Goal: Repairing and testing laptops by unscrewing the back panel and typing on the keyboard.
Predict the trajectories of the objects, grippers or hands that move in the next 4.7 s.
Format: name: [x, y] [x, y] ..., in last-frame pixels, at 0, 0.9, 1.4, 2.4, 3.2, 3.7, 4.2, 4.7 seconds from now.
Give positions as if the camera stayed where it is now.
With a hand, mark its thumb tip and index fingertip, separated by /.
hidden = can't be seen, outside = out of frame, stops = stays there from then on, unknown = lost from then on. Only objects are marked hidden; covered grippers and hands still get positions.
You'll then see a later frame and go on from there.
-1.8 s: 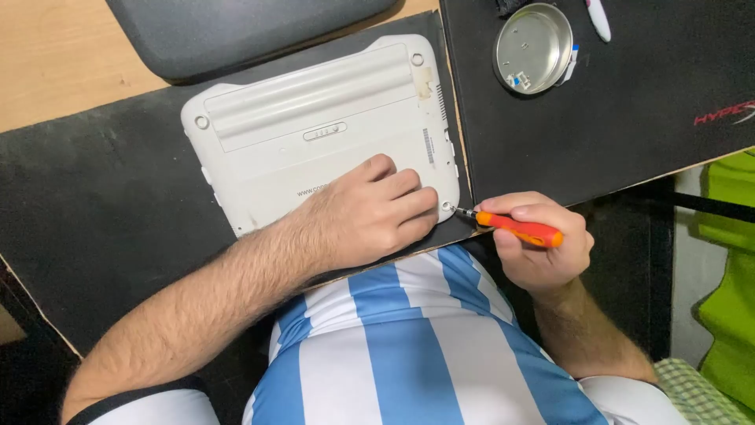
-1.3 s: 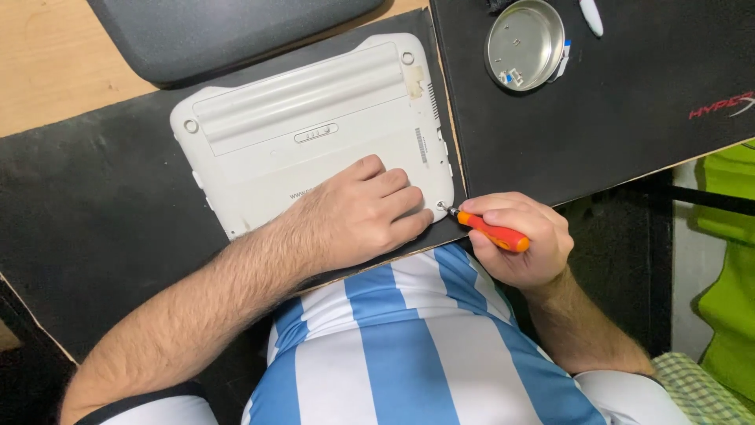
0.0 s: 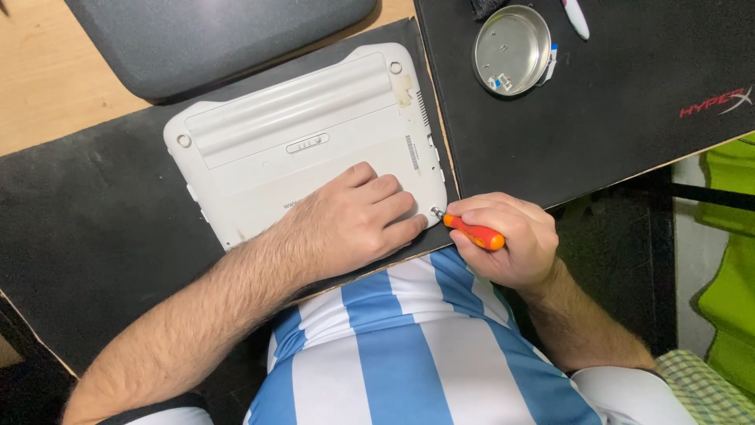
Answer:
orange and red screwdriver: [471, 230] [472, 227] [470, 226] [468, 223] [468, 222] [471, 227] [447, 220] [448, 217]
left hand: [419, 232]/[408, 221] [417, 230]/[406, 221] [416, 230]/[406, 222] [417, 229]/[404, 220] [416, 231]/[406, 221] [413, 233]/[406, 220] [413, 216]/[415, 221] [412, 218]/[415, 220]
right hand: [447, 233]/[462, 217] [450, 225]/[460, 214] [450, 224]/[459, 210] [446, 222]/[457, 207] [450, 223]/[456, 209] [455, 229]/[449, 218] [426, 241]/[492, 241] [444, 234]/[498, 233]

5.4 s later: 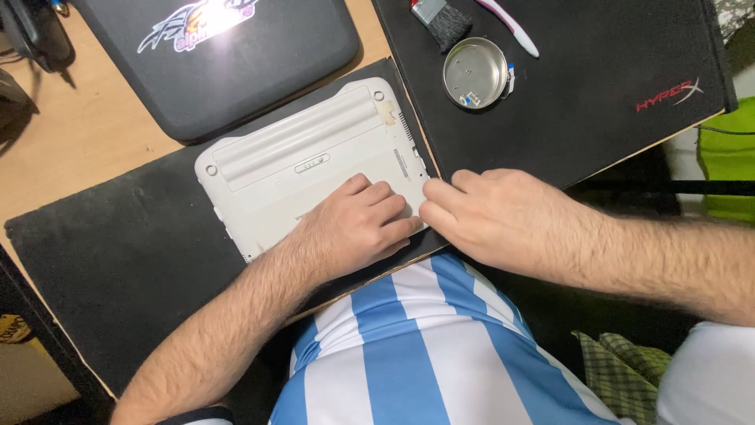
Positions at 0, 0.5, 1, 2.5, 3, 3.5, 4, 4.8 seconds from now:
left hand: [413, 220]/[410, 220] [414, 223]/[411, 219] [408, 214]/[408, 220] [407, 238]/[406, 223] [411, 238]/[406, 222] [410, 238]/[401, 226] [407, 215]/[425, 214] [392, 209]/[383, 212]
right hand: [451, 208]/[456, 222] [466, 196]/[467, 217] [470, 205]/[466, 233] [447, 215]/[448, 217] [448, 215]/[446, 214] [441, 216]/[444, 219] [531, 61]/[535, 62] [527, 65]/[530, 67]

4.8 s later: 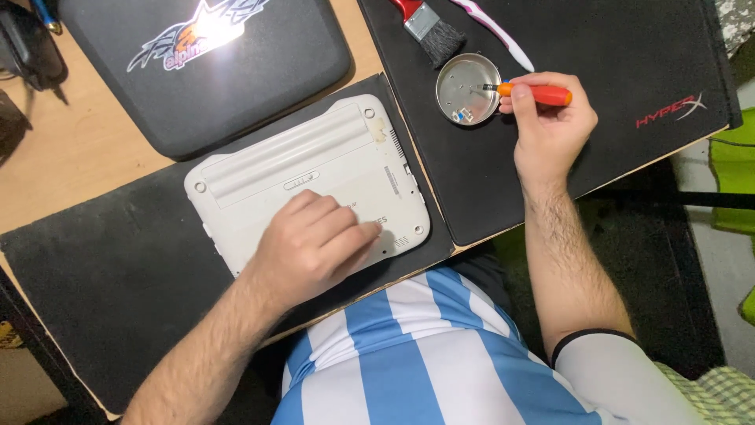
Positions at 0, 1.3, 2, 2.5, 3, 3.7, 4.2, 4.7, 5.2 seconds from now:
orange and red screwdriver: [528, 92] [321, 244] [310, 273] [290, 280] [290, 281] [292, 283] [292, 308] [282, 309] [280, 305]
white laptop: [307, 195] [307, 195] [302, 209] [292, 211] [288, 214] [282, 218] [277, 222] [271, 227] [267, 233]
left hand: [379, 229]/[369, 231] [276, 277]/[265, 272] [255, 307]/[239, 298] [262, 316]/[257, 314] stops
right hand: [520, 81]/[523, 84] [312, 247]/[319, 235] [298, 278]/[306, 266] [277, 284]/[280, 277] [277, 287]/[279, 280] [278, 291]/[279, 285] [283, 313]/[273, 309] [277, 315]/[262, 314] [276, 314]/[261, 312]

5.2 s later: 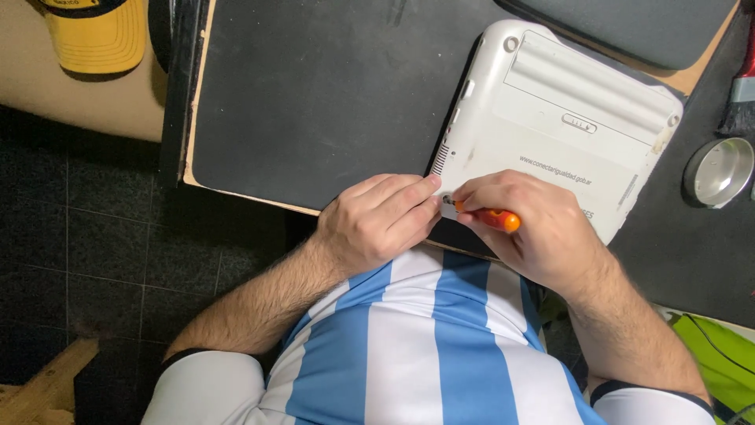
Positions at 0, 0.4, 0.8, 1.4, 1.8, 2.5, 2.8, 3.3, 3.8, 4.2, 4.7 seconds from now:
orange and red screwdriver: [486, 215] [488, 205] [466, 209] [460, 208] [459, 206] [458, 203] hidden hidden hidden hidden hidden
left hand: [438, 208]/[437, 202] [440, 208]/[439, 202] [440, 204]/[427, 208] [436, 207]/[428, 205] [436, 209]/[426, 198] [438, 210]/[431, 204] [438, 209]/[427, 205] [436, 209]/[422, 208] [435, 212]/[430, 201] [434, 210]/[420, 210] [435, 208]/[420, 209]
right hand: [460, 217]/[462, 206] [465, 210]/[469, 195] [460, 208]/[478, 203] [447, 221]/[520, 239] [468, 220]/[492, 222] [447, 216]/[505, 226] [453, 204]/[496, 226] [473, 202]/[483, 223] [478, 206]/[473, 210] [488, 208]/[473, 215] [473, 204]/[477, 206]

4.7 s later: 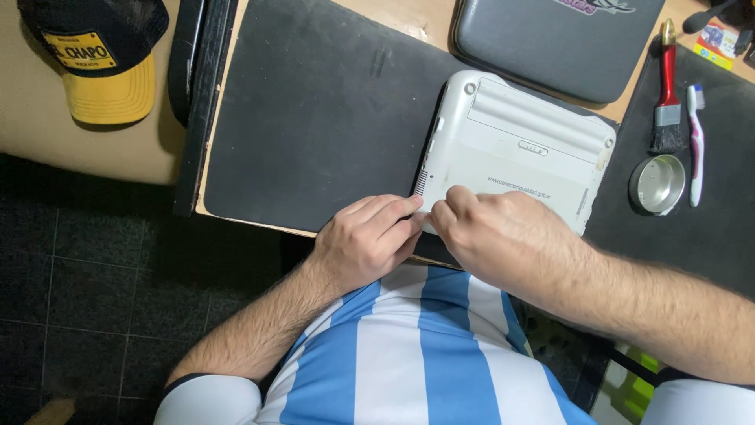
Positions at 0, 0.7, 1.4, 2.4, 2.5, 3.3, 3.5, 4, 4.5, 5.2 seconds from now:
orange and red screwdriver: hidden hidden hidden [699, 237] [694, 236] [694, 235] [702, 240] [662, 240] [526, 236] [516, 238]
left hand: [422, 223]/[409, 225] [420, 223]/[413, 221] [423, 224]/[433, 215] [501, 231]/[491, 179] [504, 227]/[493, 176] [480, 197]/[481, 180] [481, 195]/[485, 181] [486, 197]/[484, 192] [467, 237]/[461, 227] [471, 237]/[467, 235]
right hand: [455, 219]/[458, 221] [462, 223]/[462, 233] [484, 244]/[486, 252] [696, 224]/[699, 225] [687, 223]/[695, 224] [686, 222]/[691, 225] [702, 227]/[700, 230] [679, 237]/[660, 234] [498, 230]/[516, 227] [490, 231]/[506, 228]

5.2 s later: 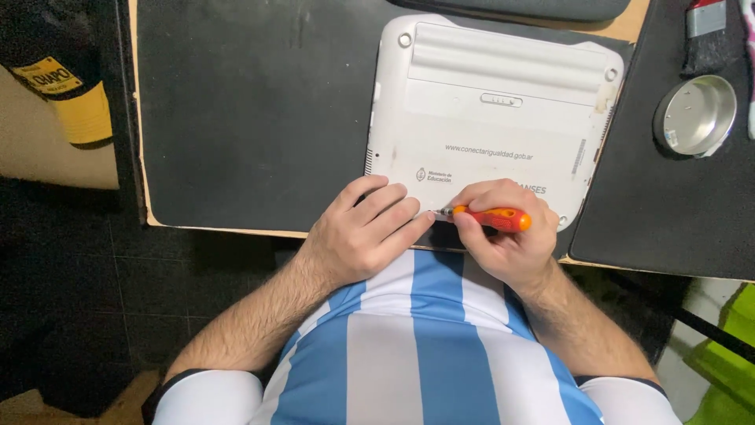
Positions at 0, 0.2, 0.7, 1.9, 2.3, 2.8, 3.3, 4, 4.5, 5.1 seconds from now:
orange and red screwdriver: [486, 217] [510, 217] [687, 223] [739, 182] [742, 182] outside [748, 188] [598, 238] [585, 242] [611, 247]
left hand: [429, 222]/[427, 220] [430, 224]/[421, 223] [439, 211]/[435, 212] [434, 216]/[421, 189] [434, 215]/[421, 189] [439, 208]/[423, 186] [436, 209]/[421, 189] [480, 239]/[463, 231] [519, 236]/[518, 231] [486, 235]/[478, 234]
right hand: [456, 212]/[473, 207] [478, 212]/[495, 207] [673, 213]/[682, 210] [712, 168]/[748, 169] [720, 168]/[751, 172] [754, 169]/outside [742, 171]/outside [575, 239]/[620, 231] [557, 239]/[601, 238] [586, 245]/[643, 238]

